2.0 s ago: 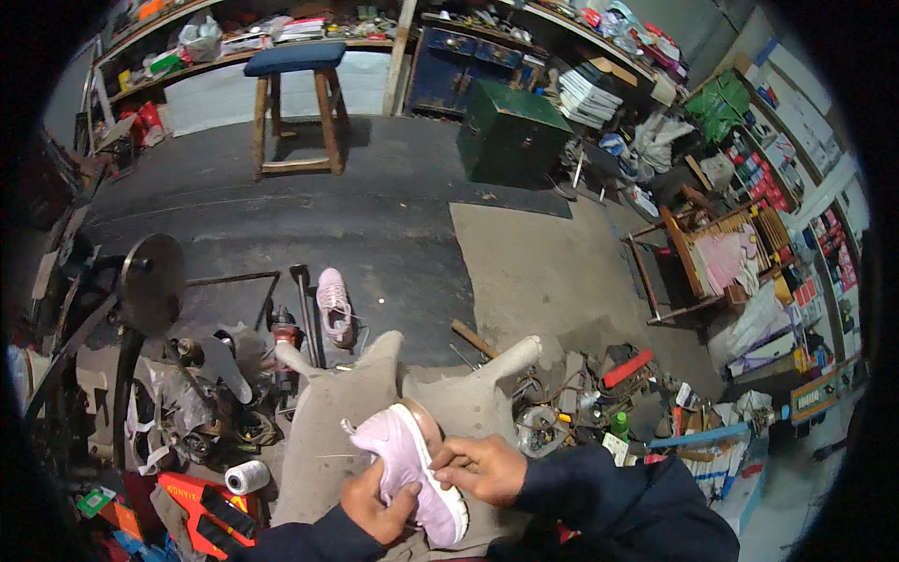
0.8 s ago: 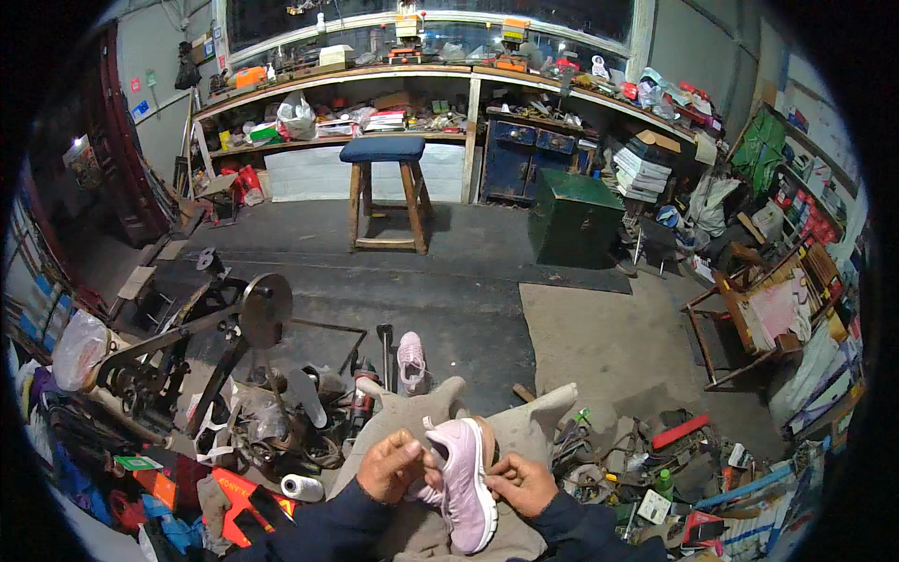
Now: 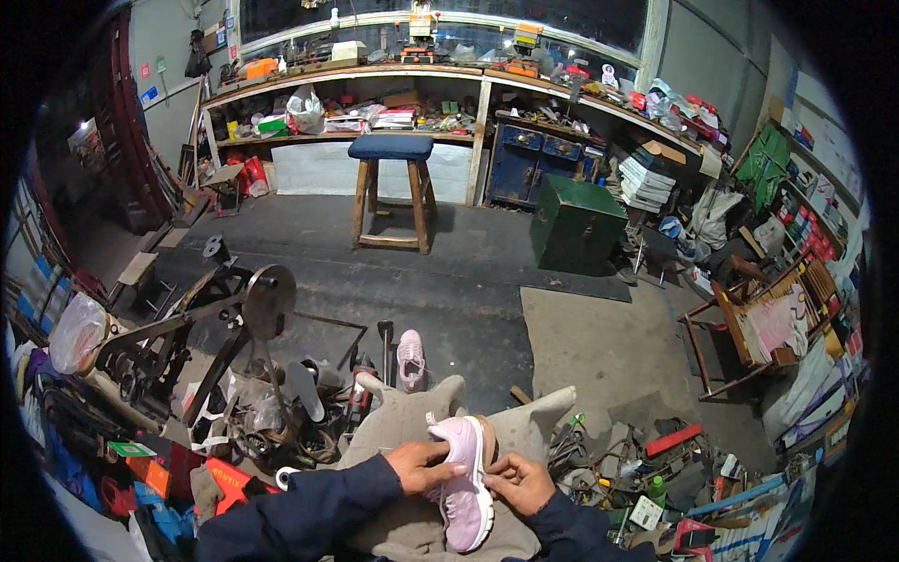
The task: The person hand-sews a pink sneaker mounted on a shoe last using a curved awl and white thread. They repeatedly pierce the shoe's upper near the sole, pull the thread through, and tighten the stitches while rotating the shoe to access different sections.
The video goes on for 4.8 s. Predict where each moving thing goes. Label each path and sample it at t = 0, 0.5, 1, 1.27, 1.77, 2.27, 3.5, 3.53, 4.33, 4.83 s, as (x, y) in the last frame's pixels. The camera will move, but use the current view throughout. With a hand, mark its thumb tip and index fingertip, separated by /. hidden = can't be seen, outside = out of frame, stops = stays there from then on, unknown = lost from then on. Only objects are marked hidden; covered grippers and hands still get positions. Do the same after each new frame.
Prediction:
white sewing thread: hidden hidden hidden (376, 449) (494, 460) (478, 455) (419, 449) (419, 448) (481, 457) (485, 459)
left hand: (463, 471)/(449, 465) (467, 468)/(444, 460) (460, 461)/(450, 457) (461, 461)/(452, 459) (460, 461)/(453, 460) (460, 461)/(455, 457) (397, 416)/(404, 446) (392, 411)/(398, 442) (473, 457)/(468, 444) (474, 459)/(471, 445)
right hand: (484, 480)/(487, 476) (487, 474)/(490, 468) (483, 466)/(496, 453) (477, 477)/(498, 456) (489, 478)/(531, 470) (499, 474)/(473, 458) (482, 475)/(499, 470) (483, 474)/(500, 469) (490, 461)/(487, 480) (499, 460)/(489, 470)

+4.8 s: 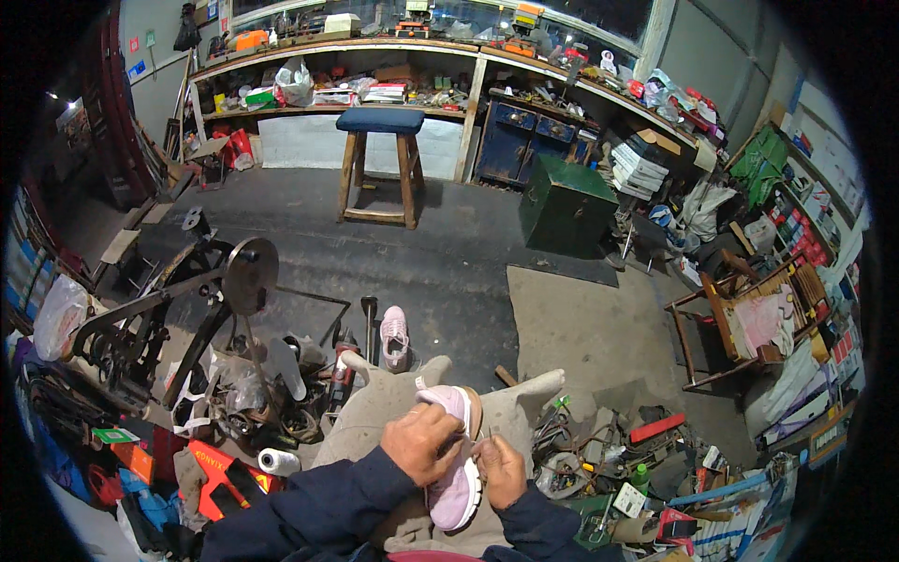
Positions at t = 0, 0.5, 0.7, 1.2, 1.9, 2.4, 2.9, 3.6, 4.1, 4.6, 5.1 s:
pink sneaker with white sole: (459, 464) (459, 463) (455, 464) (446, 456) (441, 454) (444, 453) (443, 453) (432, 451) stops
metal sewing awl: (482, 445) (493, 446) (485, 454) (485, 451) (483, 444) (610, 434) (523, 441) (472, 455) (467, 461) stops
white sewing thread: (472, 443) (481, 440) (479, 442) (468, 435) (464, 432) (498, 433) (478, 436) (354, 381) (346, 403) (335, 418) (361, 420)
left hand: (461, 444)/(458, 428) (461, 456)/(469, 440) (458, 457)/(466, 446) (445, 443)/(455, 433) (445, 433)/(446, 425) (445, 431)/(445, 423) (445, 430)/(446, 423) (282, 339)/(306, 360) (248, 322)/(265, 345) (253, 346)/(266, 364) (302, 383)/(290, 367)
right hand: (486, 444)/(476, 454) (502, 440)/(490, 425) (491, 450)/(484, 430) (486, 454)/(485, 440) (478, 448)/(482, 445) (608, 419)/(597, 410) (502, 442)/(497, 446) (450, 463)/(465, 462) stops

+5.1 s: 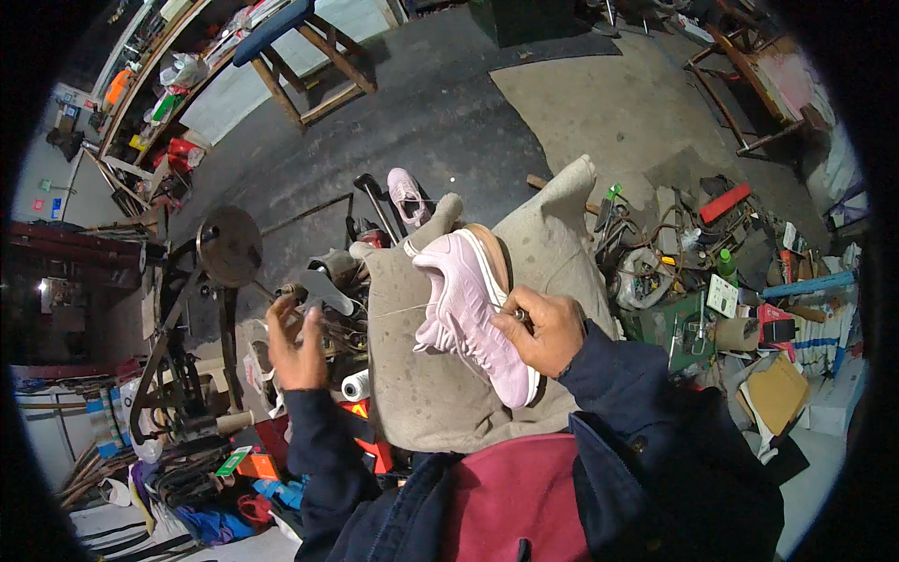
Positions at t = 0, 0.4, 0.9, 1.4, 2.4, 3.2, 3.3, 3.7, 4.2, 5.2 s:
metal sewing awl: (513, 313) (526, 298) (593, 259) (593, 262) (604, 256) (529, 326) (528, 327) (527, 328) (527, 324) (541, 319)
white sewing thread: (398, 311) (556, 269) (533, 293) stops
left hand: (314, 313)/(298, 304) (456, 328)/(444, 296) (439, 305)/(444, 300) (237, 325)/(245, 321) (484, 338)/(476, 311) (480, 337)/(480, 308) (482, 337)/(479, 309) (484, 339)/(479, 314) (484, 341)/(480, 315) (480, 345)/(477, 323)
right hand: (495, 319)/(511, 313) (504, 307)/(518, 307) (574, 261)/(578, 271) (569, 266)/(574, 276) (587, 259)/(586, 259) (540, 343)/(516, 314) (538, 343)/(515, 315) (542, 341)/(510, 317) (547, 335)/(510, 316) (534, 329)/(508, 321)

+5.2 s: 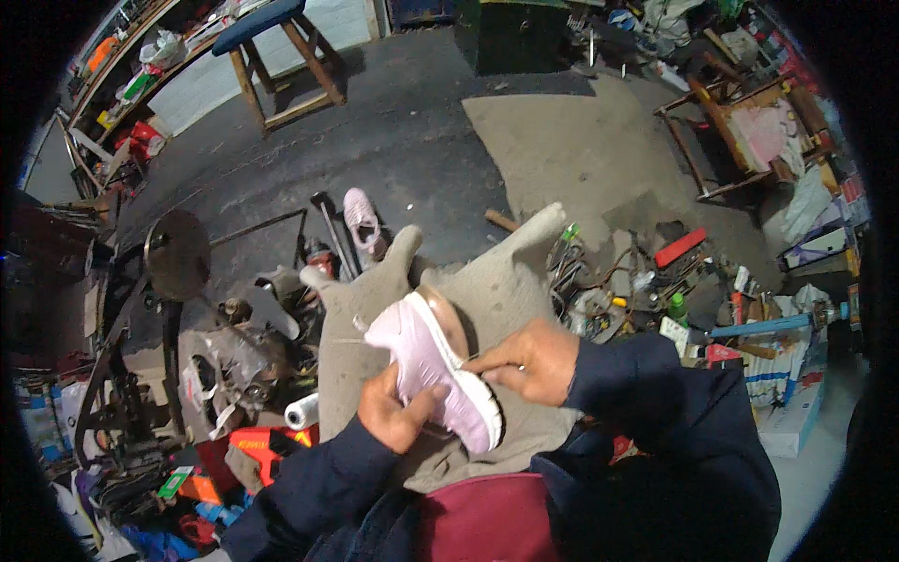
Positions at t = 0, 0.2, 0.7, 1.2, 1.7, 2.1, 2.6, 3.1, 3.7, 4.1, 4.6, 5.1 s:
pink sneaker with white sole: (434, 368) (436, 367) (452, 364) (446, 361) (449, 361) (449, 355) (443, 333) (447, 333) (456, 331) (460, 333) (462, 333) (454, 335)
metal sewing awl: (503, 367) (499, 370) (498, 361) (480, 358) (492, 360) (496, 356) (496, 336) (498, 332) (504, 331) (492, 323) (495, 325) (518, 327)
white sewing thread: (346, 340) (346, 340) (346, 340) (346, 340) (351, 339) (397, 347) (385, 329) (362, 339) (339, 348) (352, 348) (359, 344) hidden
left hand: (440, 391)/(436, 367) (442, 391)/(437, 370) (450, 387)/(447, 362) (446, 383)/(445, 361) (398, 361)/(405, 347) (382, 356)/(377, 346) (364, 323)/(383, 319) (447, 342)/(434, 336) (456, 360)/(430, 346) (451, 352)/(428, 359) (452, 351)/(435, 355) (444, 351)/(424, 358)
right hand: (495, 376)/(469, 367) (493, 380)/(467, 369) (493, 374)/(475, 366) (478, 368)/(474, 357) (492, 369)/(490, 360) (493, 363)/(491, 354) (485, 341)/(484, 332) (482, 341)/(484, 330) (490, 341)/(492, 329) (482, 339)/(491, 320) (473, 354)/(499, 314) (492, 357)/(537, 329)

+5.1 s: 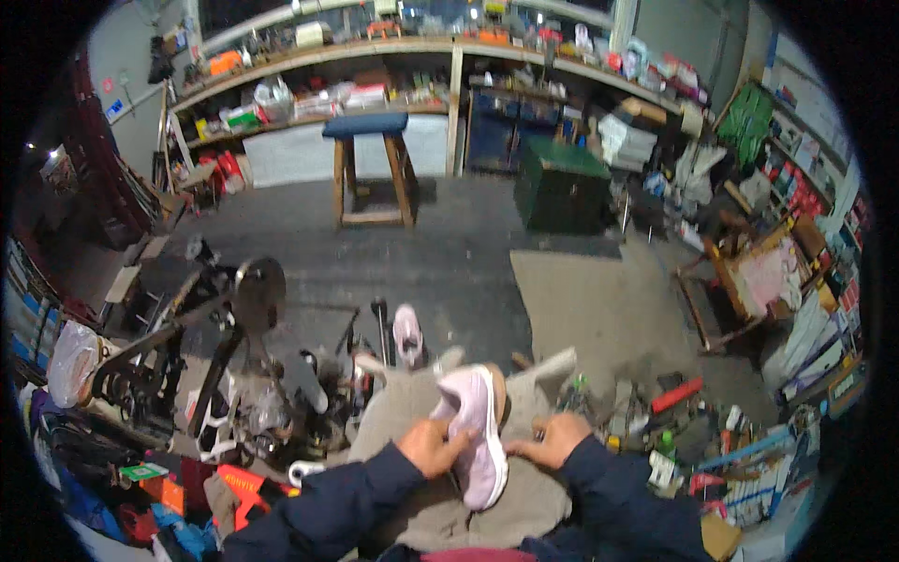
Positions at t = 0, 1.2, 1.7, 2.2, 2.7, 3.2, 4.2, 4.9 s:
pink sneaker with white sole: (478, 433) (472, 430) (471, 427) (463, 426) (475, 426) (479, 429) (479, 427) (458, 428)
metal sewing awl: (530, 434) (541, 465) (508, 432) (506, 429) (496, 446) (505, 431) (543, 427) (505, 459)
white sewing thread: hidden (516, 449) (497, 424) (396, 387) (489, 439) (490, 419) (502, 417) (387, 404)
left hand: (474, 436)/(453, 442) (472, 430)/(456, 442) (443, 407)/(444, 407) (343, 356)/(346, 370) (468, 445)/(485, 430) (472, 429)/(476, 417) (451, 404)/(464, 405) (311, 336)/(322, 341)
right hand: (507, 451)/(543, 440) (542, 463)/(539, 482) (480, 454)/(508, 443) (479, 454)/(509, 432) (501, 459)/(494, 442) (512, 440)/(508, 430) (524, 435)/(519, 443) (483, 463)/(496, 463)

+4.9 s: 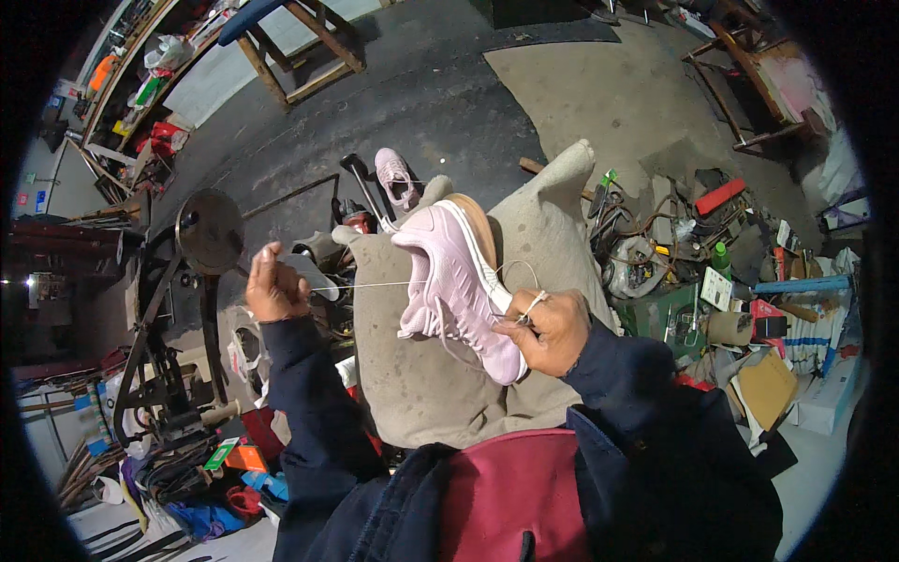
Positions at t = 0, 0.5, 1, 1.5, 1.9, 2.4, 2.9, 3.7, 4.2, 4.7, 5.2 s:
pink sneaker with white sole: (458, 285) (459, 283) (470, 285) (467, 288) (465, 287) (458, 294) (465, 297) (478, 292) stops
metal sewing awl: (528, 312) (526, 311) (650, 243) (537, 311) (526, 308) (531, 312) (544, 305) (537, 293) (533, 293) (528, 298) (536, 302)
white sewing thread: (362, 285) (382, 285) (538, 275) (539, 278) (543, 278) (543, 278) (543, 278) (543, 278) (543, 278) (421, 291) (421, 287)
left hand: (262, 247)/(278, 243) (269, 275)/(271, 278) (447, 289)/(444, 261) (471, 311)/(474, 293) (468, 311)/(471, 284) (466, 330)/(473, 301) (474, 331)/(479, 313) (483, 321)/(491, 303) (485, 320)/(487, 300) (420, 291)/(424, 286) (374, 274)/(391, 283)
right hand: (502, 324)/(517, 320) (500, 323)/(516, 317) (635, 249)/(636, 243) (546, 324)/(525, 295) (537, 319)/(515, 291) (539, 321)/(509, 303) (530, 317)/(504, 309) (527, 310)/(510, 304) (521, 307)/(520, 296) stops

